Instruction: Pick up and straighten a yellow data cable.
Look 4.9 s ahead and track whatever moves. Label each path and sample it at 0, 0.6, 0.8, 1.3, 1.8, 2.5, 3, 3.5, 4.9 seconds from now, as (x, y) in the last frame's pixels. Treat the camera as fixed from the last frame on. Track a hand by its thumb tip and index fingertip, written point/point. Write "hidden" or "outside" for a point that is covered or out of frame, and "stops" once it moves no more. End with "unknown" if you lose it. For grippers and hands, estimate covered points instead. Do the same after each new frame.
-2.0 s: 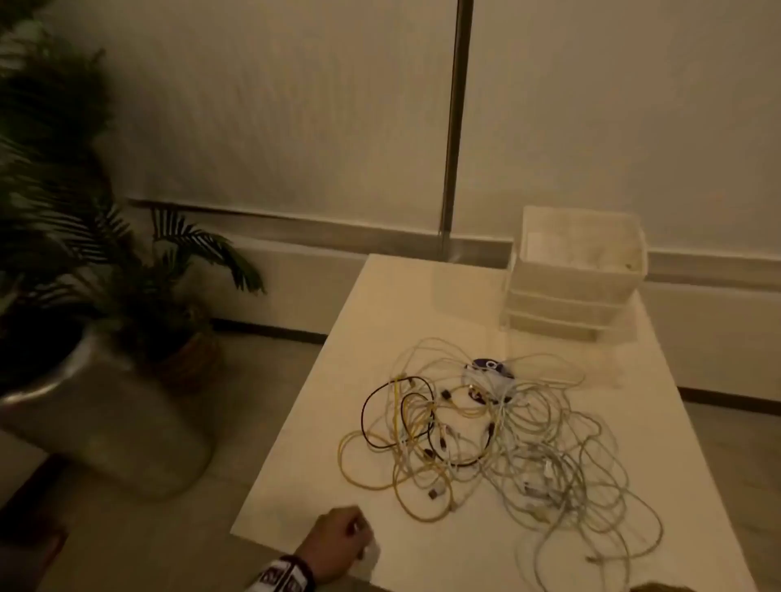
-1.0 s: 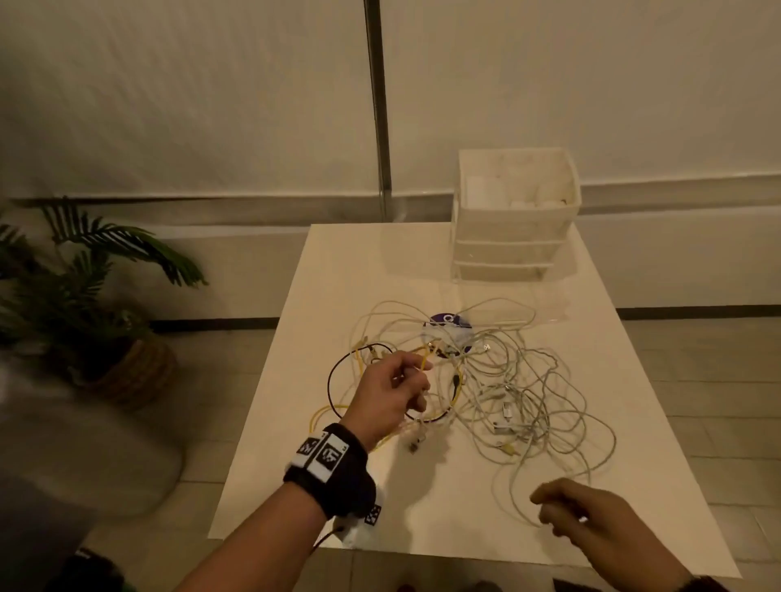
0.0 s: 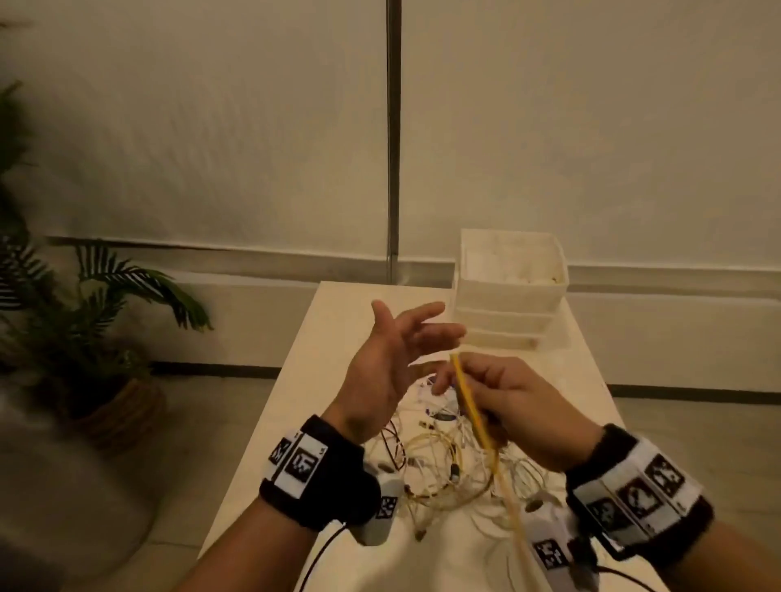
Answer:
yellow data cable: (478, 421) (501, 448) (439, 474) (436, 443) (497, 463) (455, 422) (472, 309) (466, 418) hidden
left hand: (380, 302)/(441, 312) (430, 425)/(434, 359) (470, 381)/(466, 359) (400, 292)/(402, 346) (461, 355)/(445, 391) (458, 333)/(464, 336) (422, 256)/(434, 204) (459, 319)/(463, 329) unknown
right hand: (453, 373)/(440, 394) (485, 403)/(475, 425) (458, 439)/(452, 460) (473, 489)/(476, 521) (480, 370)/(481, 404) (475, 335)/(463, 354) (463, 341)/(455, 369) (473, 334)/(461, 362) unknown

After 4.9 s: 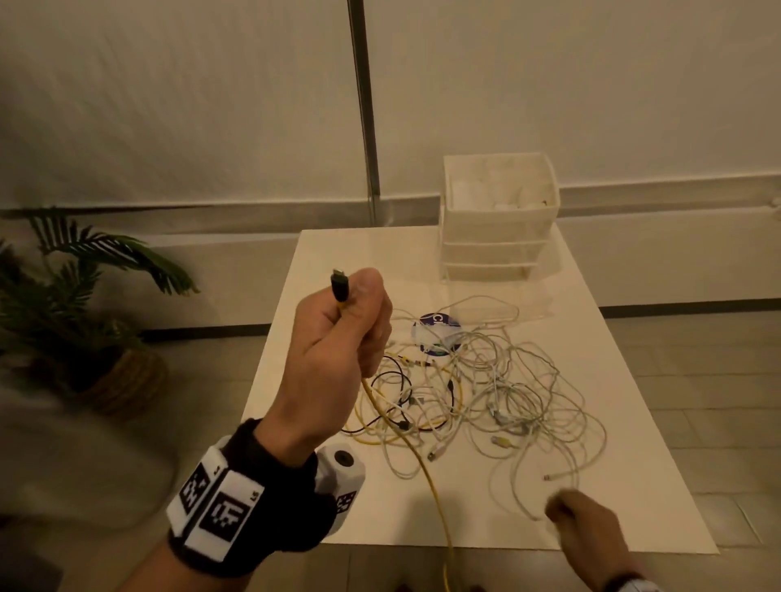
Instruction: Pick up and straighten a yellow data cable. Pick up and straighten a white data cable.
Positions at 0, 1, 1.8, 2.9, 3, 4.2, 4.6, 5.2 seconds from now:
yellow data cable: hidden (437, 401) (478, 378) (422, 415) (411, 427) (390, 429) hidden hidden
white data cable: (488, 421) (486, 298) (502, 335) (463, 263) (471, 289) (430, 315) hidden hidden

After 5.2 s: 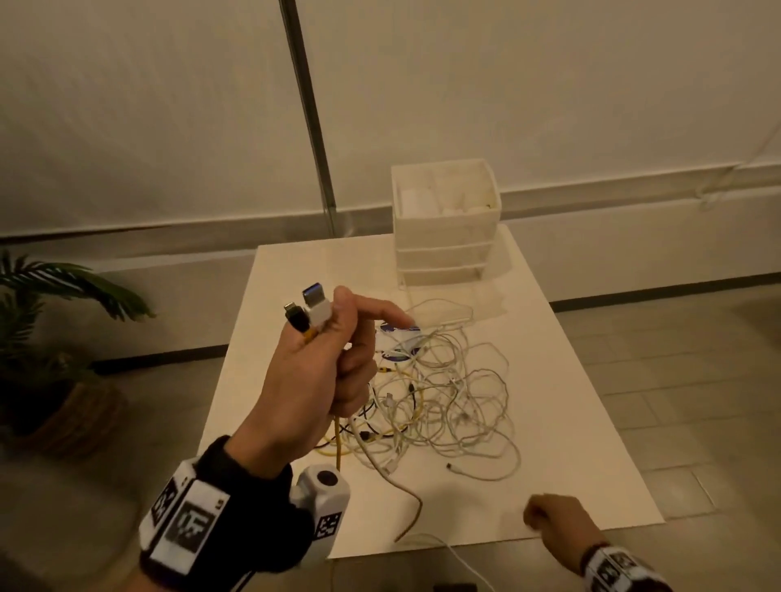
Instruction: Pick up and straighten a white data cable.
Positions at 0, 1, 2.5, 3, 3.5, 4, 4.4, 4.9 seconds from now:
yellow data cable: hidden (313, 426) (344, 340) (321, 434) (317, 402) (347, 439) (337, 402) (351, 422)
white data cable: hidden (346, 453) (361, 337) (310, 441) (304, 420) (304, 467) (302, 434) (303, 462)
gray data cable: (458, 403) (422, 339) (415, 241) (420, 315) (371, 256) (332, 218) (374, 257) (274, 203)

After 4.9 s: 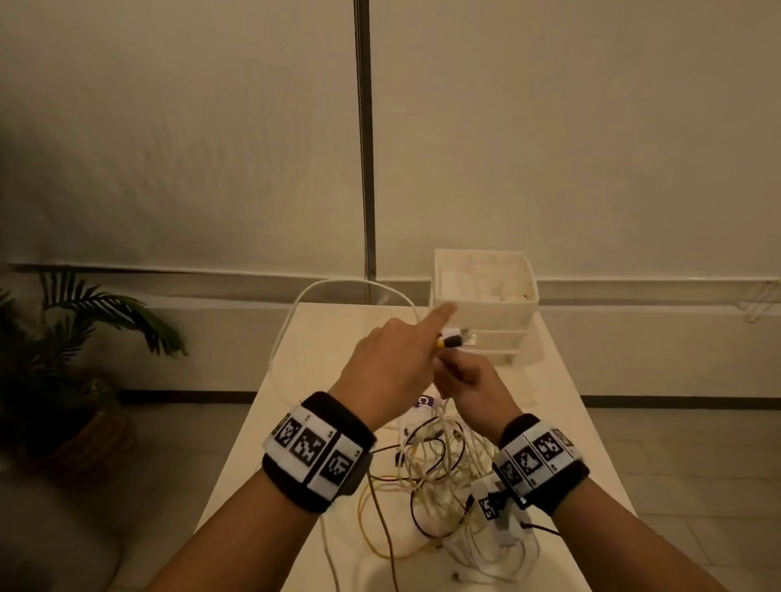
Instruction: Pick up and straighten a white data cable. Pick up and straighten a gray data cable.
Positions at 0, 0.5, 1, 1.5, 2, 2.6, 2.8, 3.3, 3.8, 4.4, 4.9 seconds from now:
yellow data cable: (381, 513) (391, 473) (385, 511) (400, 493) (387, 523) (360, 500) hidden hidden hidden hidden hidden
white data cable: (328, 549) (337, 514) (344, 539) (341, 529) (337, 560) (318, 561) hidden hidden hidden hidden hidden
gray data cable: (336, 281) (344, 243) (460, 410) (439, 336) (357, 337) (398, 363) hidden hidden hidden hidden hidden
left hand: (429, 348)/(458, 307) (383, 258)/(396, 223) (422, 350)/(437, 347) (387, 291)/(405, 266) (425, 356)/(439, 349) (347, 292)/(361, 298) unknown
right hand: (432, 359)/(424, 377) (444, 395)/(439, 416) (449, 354)/(440, 371) (438, 380)/(432, 399) (435, 360)/(432, 378) (441, 435)/(440, 471) unknown

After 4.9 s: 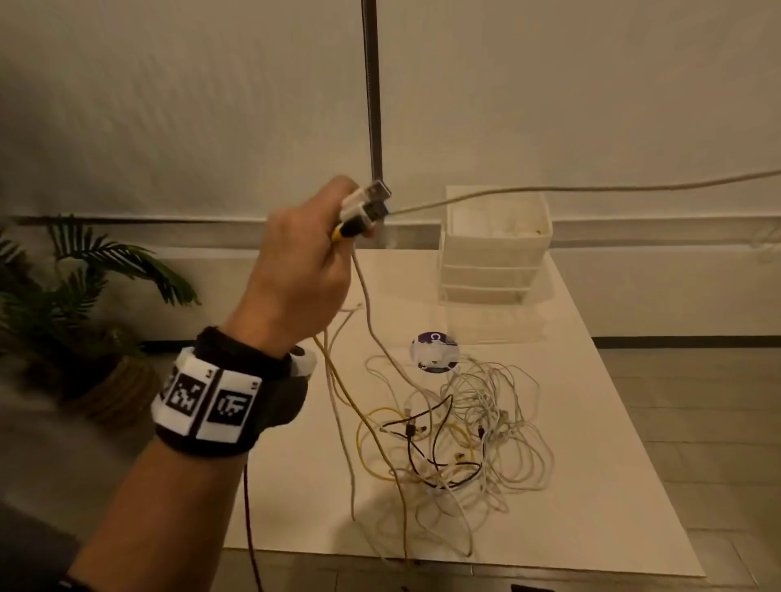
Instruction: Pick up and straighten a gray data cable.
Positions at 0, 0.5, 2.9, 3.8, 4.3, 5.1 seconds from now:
yellow data cable: hidden hidden hidden (407, 528) (451, 490) (478, 386)
white data cable: hidden hidden hidden (400, 513) (466, 526) (493, 421)
gray data cable: hidden hidden hidden (411, 506) (470, 498) (509, 422)
thin off-white data cable: (519, 458) (519, 458) (519, 458) (519, 458) (509, 460) (554, 354)

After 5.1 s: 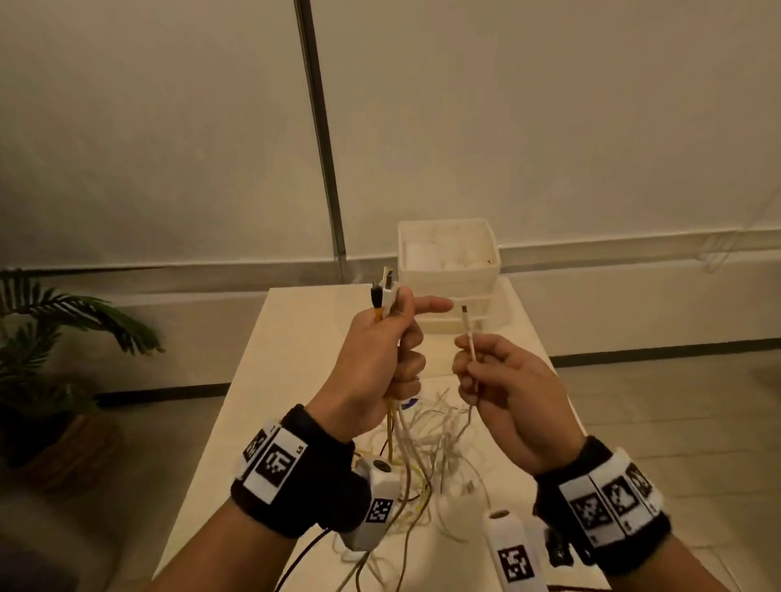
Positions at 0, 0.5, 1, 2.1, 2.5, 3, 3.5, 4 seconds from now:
yellow data cable: (390, 439) (384, 444) (287, 435) (318, 515) (344, 457) (344, 518) (351, 486) (349, 455)
white data cable: (405, 476) (397, 449) (312, 440) (294, 535) (330, 501) (327, 537) (320, 505) (318, 479)
gray data cable: (421, 476) (409, 449) (321, 433) (331, 502) (357, 481) (348, 505) (340, 509) (339, 466)
thin off-white data cable: (471, 397) (429, 416) (354, 373) (391, 340) (375, 306) (397, 384) (407, 361) (382, 299)
left hand: (409, 288)/(452, 307) (419, 295)/(453, 320) (198, 182)/(241, 242) (348, 300)/(363, 244) (327, 232)/(344, 256) (394, 345)/(416, 326) (388, 321)/(403, 323) (326, 268)/(330, 213)
right hand: (469, 368)/(457, 346) (406, 343)/(409, 319) (414, 395)/(432, 429) (426, 346)/(422, 373) (408, 337)/(398, 355) (408, 340)/(395, 346) (416, 323)/(401, 334) (400, 343)/(394, 362)

